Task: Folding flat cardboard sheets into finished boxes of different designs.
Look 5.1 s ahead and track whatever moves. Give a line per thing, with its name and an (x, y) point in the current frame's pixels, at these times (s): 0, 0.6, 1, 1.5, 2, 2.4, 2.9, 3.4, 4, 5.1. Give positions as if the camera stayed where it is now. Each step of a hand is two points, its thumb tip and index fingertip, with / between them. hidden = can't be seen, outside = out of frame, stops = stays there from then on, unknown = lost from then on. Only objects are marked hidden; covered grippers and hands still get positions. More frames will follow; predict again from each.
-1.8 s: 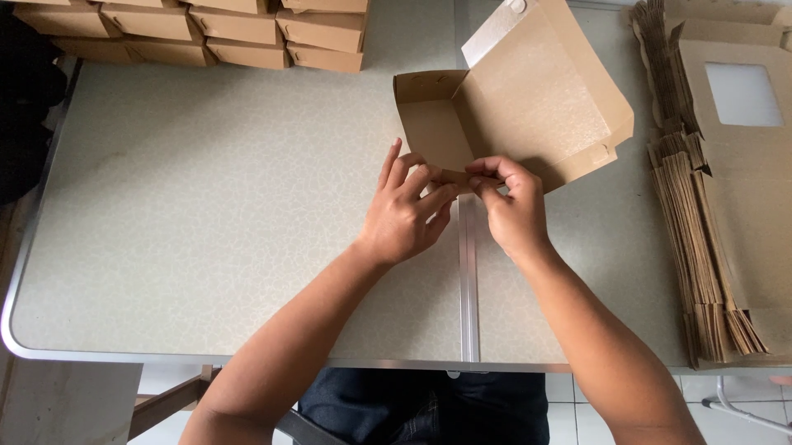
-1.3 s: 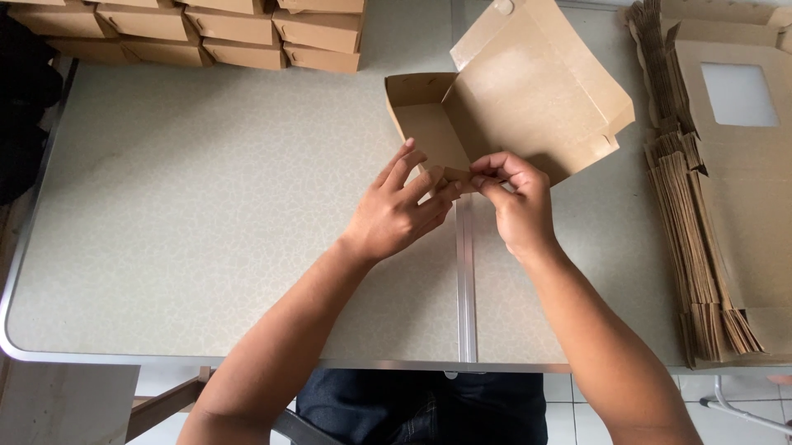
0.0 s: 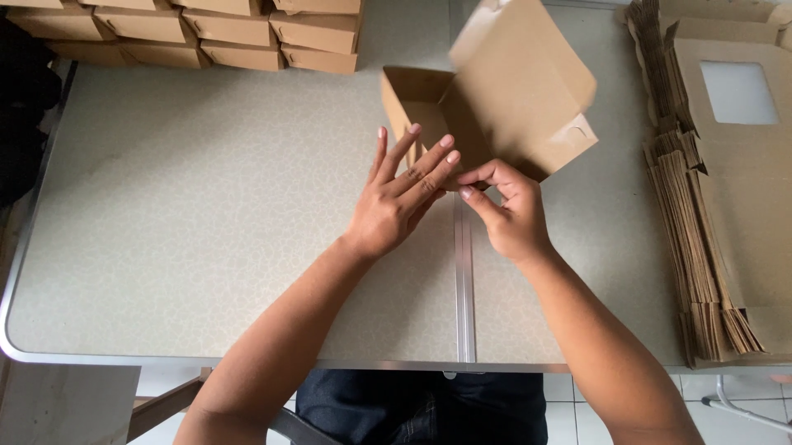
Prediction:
brown cardboard box with hinged lid: (488, 109) (476, 105) (473, 107) (476, 103) (454, 117) (439, 116) (433, 121) (423, 126) (414, 129) (409, 128)
left hand: (446, 183)/(460, 152) (450, 188)/(443, 181) (444, 190)/(440, 191) (424, 176)/(420, 183) (445, 193)/(438, 174) (424, 179)/(424, 178) (446, 192)/(442, 195) (449, 200)/(443, 204) stops
right hand: (460, 187)/(458, 178) (453, 189)/(448, 180) (448, 184)/(442, 187) (527, 159)/(552, 152) (515, 161)/(519, 163) (464, 186)/(467, 189) (454, 187)/(462, 195) (460, 191)/(469, 200) (464, 199)/(473, 207) (450, 205)/(460, 209)

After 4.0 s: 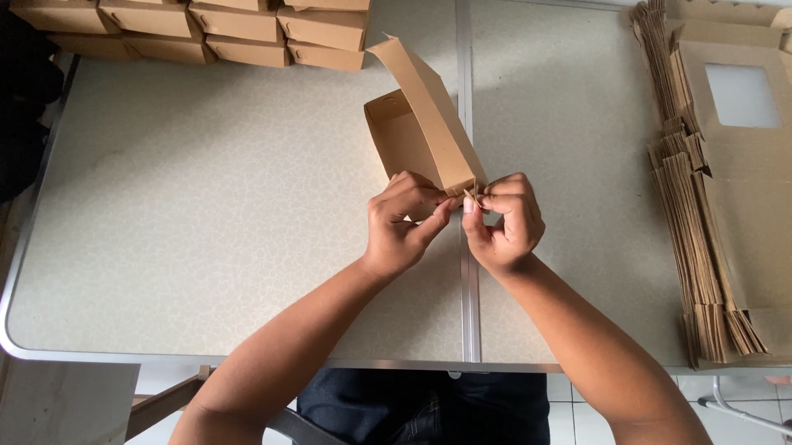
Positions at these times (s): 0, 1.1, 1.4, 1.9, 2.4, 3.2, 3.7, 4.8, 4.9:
brown cardboard box with hinged lid: (423, 129) (418, 128) (417, 128) (419, 125) (414, 127) (404, 132) (404, 140) (438, 158) (449, 161)
left hand: (454, 201)/(449, 206) (454, 199)/(451, 206) (453, 198)/(450, 207) (448, 197)/(456, 196) (444, 195)/(450, 190) (445, 199)/(447, 190) (449, 210)/(460, 193) (360, 147)/(329, 140) (367, 139)/(347, 121)
right hand: (472, 199)/(481, 207) (458, 205)/(468, 209) (457, 203)/(468, 209) (459, 198)/(467, 202) (463, 197)/(468, 202) (460, 201)/(465, 201) (455, 197)/(471, 200) (526, 145)/(529, 129) (543, 140)/(537, 129)

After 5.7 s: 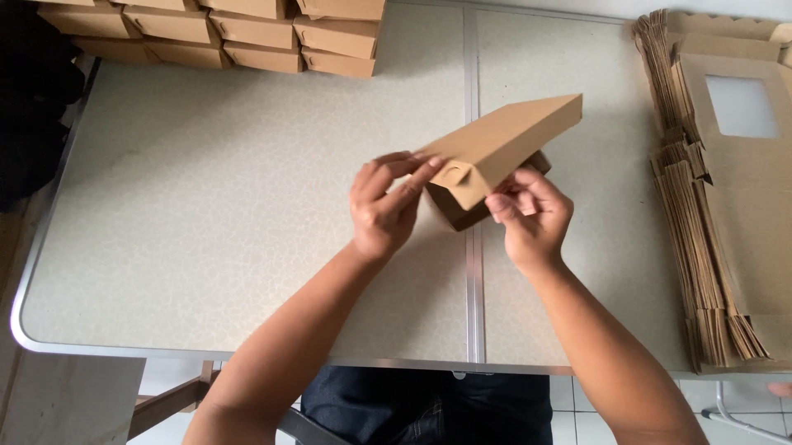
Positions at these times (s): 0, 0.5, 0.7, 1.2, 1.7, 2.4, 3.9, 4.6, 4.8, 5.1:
brown cardboard box with hinged lid: (500, 153) (504, 143) (504, 146) (501, 145) (504, 145) (499, 141) (476, 142) (481, 162) (479, 162) (468, 164)
left hand: (426, 174)/(438, 164) (450, 191)/(453, 183) (448, 187)/(449, 181) (448, 191)/(448, 194) (452, 195)/(446, 198) (458, 200)/(454, 198) (422, 166)/(404, 139) (396, 152)/(405, 117) (398, 153)/(404, 115) (383, 154)/(389, 117)
right hand: (487, 194)/(494, 182) (481, 188)/(489, 193) (471, 188)/(479, 192) (469, 193)/(477, 197) (468, 198)/(469, 200) (474, 197)/(476, 196) (499, 175)/(495, 170) (547, 150)/(544, 122) (546, 145)/(541, 127) (534, 153)/(525, 133)

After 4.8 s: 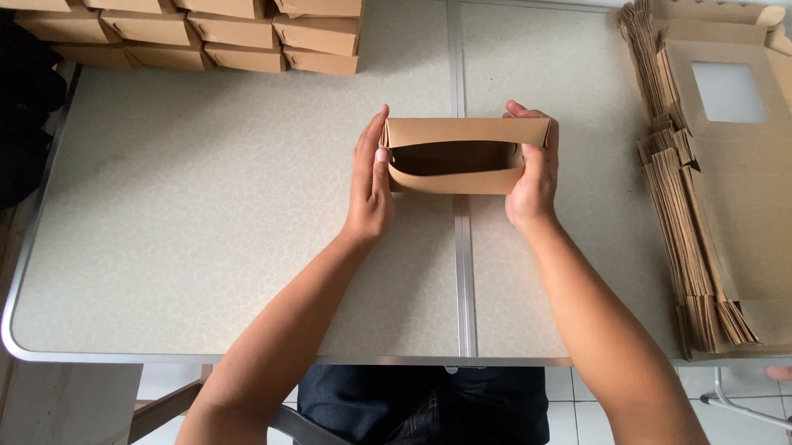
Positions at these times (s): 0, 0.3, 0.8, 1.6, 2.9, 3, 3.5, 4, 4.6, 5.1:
brown cardboard box with hinged lid: (462, 156) (450, 158) (420, 167) (449, 155) (453, 156) (453, 156) (448, 157) (422, 119) outside outside
left hand: (380, 150)/(385, 111) (365, 151)/(370, 113) (326, 159)/(349, 123) (379, 156)/(370, 107) (374, 151)/(370, 98) (374, 151)/(376, 103) (369, 161)/(375, 123) (321, 138)/(348, 112) (337, 134)/(377, 139) (340, 134)/(383, 144)
right hand: (529, 137)/(523, 119) (515, 145)/(507, 125) (490, 179)/(492, 133) (512, 162)/(520, 122) (511, 167)/(526, 127) (510, 160)/(526, 130) (519, 191)/(509, 132) (452, 188)/(489, 146) outside outside

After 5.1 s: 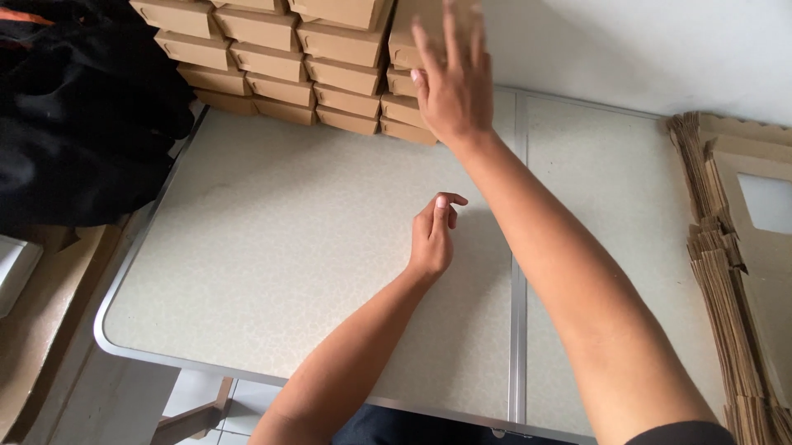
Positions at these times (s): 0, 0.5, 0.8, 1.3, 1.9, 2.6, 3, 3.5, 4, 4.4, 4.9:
bundle of flat windowed cardboard sheets: (765, 278) (765, 278) (765, 278) (765, 278) (765, 278) (765, 278) outside outside (697, 302) (593, 266) (579, 264)
single windowed cardboard sheet: (770, 272) (770, 272) (770, 272) (770, 272) (770, 272) (770, 272) outside outside (704, 297) (594, 261) (591, 265)
left hand: (438, 197)/(466, 209) (436, 195)/(463, 206) (437, 193)/(464, 206) (443, 195)/(467, 205) (440, 195)/(447, 200) (466, 202)/(472, 214) (465, 200)/(475, 211) (471, 207)/(477, 220) (480, 216)/(490, 206) (500, 244)/(482, 198) (474, 257)/(484, 194)
right hand: (414, 64)/(418, 17) (429, 131)/(459, 75) (425, 126)/(456, 71) (450, 164)/(478, 110) (682, 253)/(720, 228) (750, 309)/outside (766, 313)/(782, 309) outside (584, 283)/(581, 280) (484, 269)/(487, 273) (583, 303)/(633, 264)

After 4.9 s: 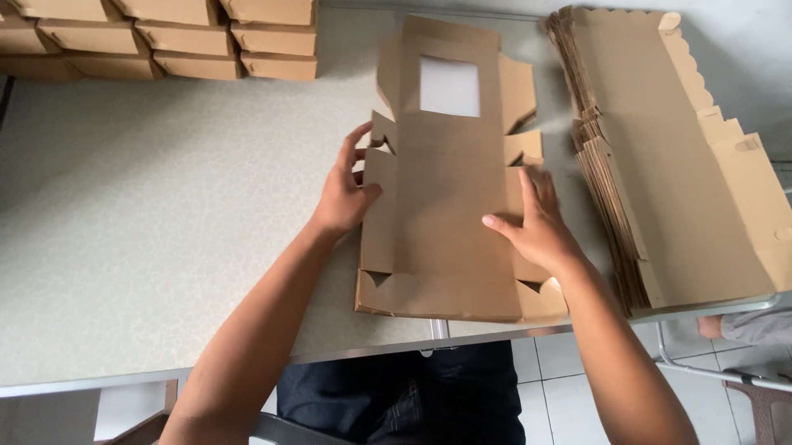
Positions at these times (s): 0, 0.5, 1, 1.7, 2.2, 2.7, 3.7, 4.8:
bundle of flat windowed cardboard sheets: (453, 173) (429, 156) (424, 147) stops
single windowed cardboard sheet: (453, 168) (430, 151) (429, 138) (431, 133) (418, 135) (418, 137) (422, 139) (431, 118)
left hand: (372, 194)/(367, 124) (346, 181)/(332, 119) (341, 171)/(327, 115) (362, 184)/(342, 125) (364, 189)/(354, 143) (376, 191)/(371, 142) (372, 189)/(362, 153) (352, 143)/(341, 103)
right hand: (482, 215)/(523, 168) (483, 181)/(517, 136) (510, 154)/(510, 135) (493, 162)/(500, 139) (497, 164)/(505, 142) (490, 171)/(498, 138) (502, 164)/(526, 116) (511, 198)/(499, 117)

